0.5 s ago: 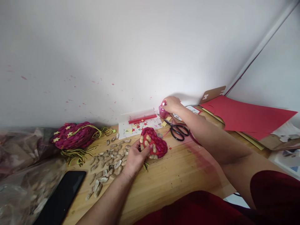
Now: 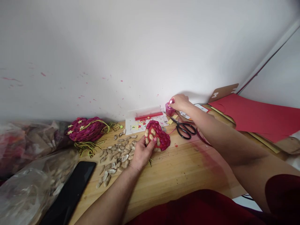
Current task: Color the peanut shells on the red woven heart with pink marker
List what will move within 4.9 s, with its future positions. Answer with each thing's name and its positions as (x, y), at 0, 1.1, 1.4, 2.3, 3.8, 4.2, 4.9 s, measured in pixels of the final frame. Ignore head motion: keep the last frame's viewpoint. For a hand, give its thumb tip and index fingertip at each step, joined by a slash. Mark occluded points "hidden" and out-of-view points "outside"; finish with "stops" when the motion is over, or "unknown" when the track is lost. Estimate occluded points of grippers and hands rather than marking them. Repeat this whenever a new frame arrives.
pink and white marker: (171, 103) (181, 97) (162, 124) (162, 134) (160, 136) (159, 134) (160, 130)
left hand: (157, 138)/(156, 136) (157, 138)/(156, 140) (156, 140)/(155, 139) (157, 140)/(156, 138) (156, 140)/(154, 142) (156, 139)/(154, 140) (156, 140)/(155, 140)
right hand: (170, 105)/(169, 104) (179, 95)/(177, 97) (160, 122)/(162, 121) (160, 133)/(161, 134) (158, 136)/(159, 138) (159, 134)/(159, 135) (160, 130)/(160, 131)

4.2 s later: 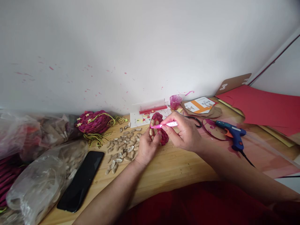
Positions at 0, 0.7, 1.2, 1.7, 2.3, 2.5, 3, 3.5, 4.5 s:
red peanut-shell heart ornament: (158, 129) (161, 131) (161, 132) (160, 131) (162, 133) (162, 133) stops
pink and white marker: (164, 125) (165, 122) (168, 119) (165, 121) (164, 122) (166, 120) (164, 123) stops
left hand: (161, 131)/(159, 133) (161, 132)/(160, 132) (160, 132)/(160, 131) (160, 132)/(160, 130) (163, 131)/(162, 129) (162, 131)/(161, 126) (162, 131)/(162, 128) (163, 131)/(160, 129) (163, 129)/(161, 127)
right hand: (164, 125)/(164, 126) (165, 121)/(165, 122) (166, 120)/(167, 120) (165, 121)/(166, 121) stops

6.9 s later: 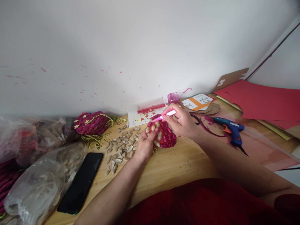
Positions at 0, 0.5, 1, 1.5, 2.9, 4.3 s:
red peanut-shell heart ornament: (161, 132) (161, 132) (160, 130) (160, 129) (156, 125) (157, 125)
right hand: (163, 116)/(164, 116) (163, 117)/(164, 117) (164, 115)/(165, 116) (163, 117)/(164, 117) (164, 121)/(166, 123) (168, 119)/(169, 120)

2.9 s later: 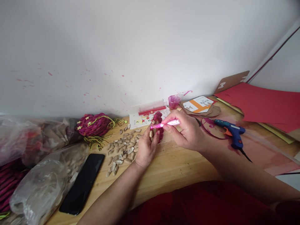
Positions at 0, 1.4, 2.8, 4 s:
pink and white marker: (165, 124) (169, 122) (176, 124) (178, 120)
left hand: (160, 132)/(159, 127) (159, 132)/(159, 126) (161, 138)/(160, 129) (159, 137)/(158, 129)
right hand: (165, 124)/(166, 126) (168, 121)/(169, 122) (175, 124)/(176, 124) (175, 121)/(177, 120)

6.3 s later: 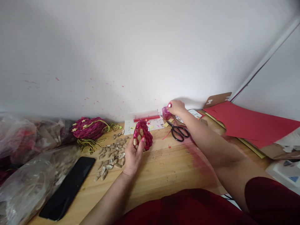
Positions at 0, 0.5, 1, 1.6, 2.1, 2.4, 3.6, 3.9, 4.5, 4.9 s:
red peanut-shell heart ornament: (142, 136) (143, 136) (145, 136) (153, 141) (153, 142) (153, 141) (149, 138) stops
pink and white marker: (169, 106) (168, 105) (173, 104) (158, 128) (158, 130) (159, 127) (158, 132) (158, 132) stops
left hand: (143, 137)/(142, 135) (143, 138)/(143, 135) (146, 137)/(145, 135) (151, 141)/(150, 136) stops
right hand: (168, 108)/(168, 108) (166, 108)/(168, 108) (173, 100)/(173, 102) (157, 127)/(159, 126) (156, 129)/(158, 128) (158, 126)/(160, 125) (156, 132)/(158, 131) stops

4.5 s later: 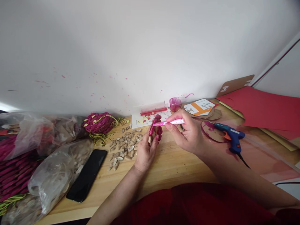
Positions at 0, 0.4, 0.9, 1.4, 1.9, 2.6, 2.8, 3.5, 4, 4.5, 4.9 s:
red peanut-shell heart ornament: (156, 129) (156, 130) (157, 131) (162, 138) stops
pink and white marker: (168, 122) (169, 123) (169, 121) (168, 118) (168, 120) (164, 123) (165, 123) (165, 122) (167, 120) (166, 120) (163, 126)
left hand: (158, 136)/(156, 129) (158, 135)/(157, 129) (159, 136)/(158, 130) (159, 135)/(158, 130) (159, 135)/(158, 132) (158, 135)/(155, 137) (158, 135)/(155, 139) (158, 135)/(155, 137) stops
right hand: (166, 123)/(169, 123) (166, 124)/(169, 123) (167, 121)/(170, 121) (165, 119)/(167, 119) (165, 120)/(167, 120) (164, 122)/(165, 122) (164, 122)/(165, 121) (164, 121)/(166, 121) (164, 120)/(166, 120) (165, 120)/(166, 120) (162, 125)/(163, 125)

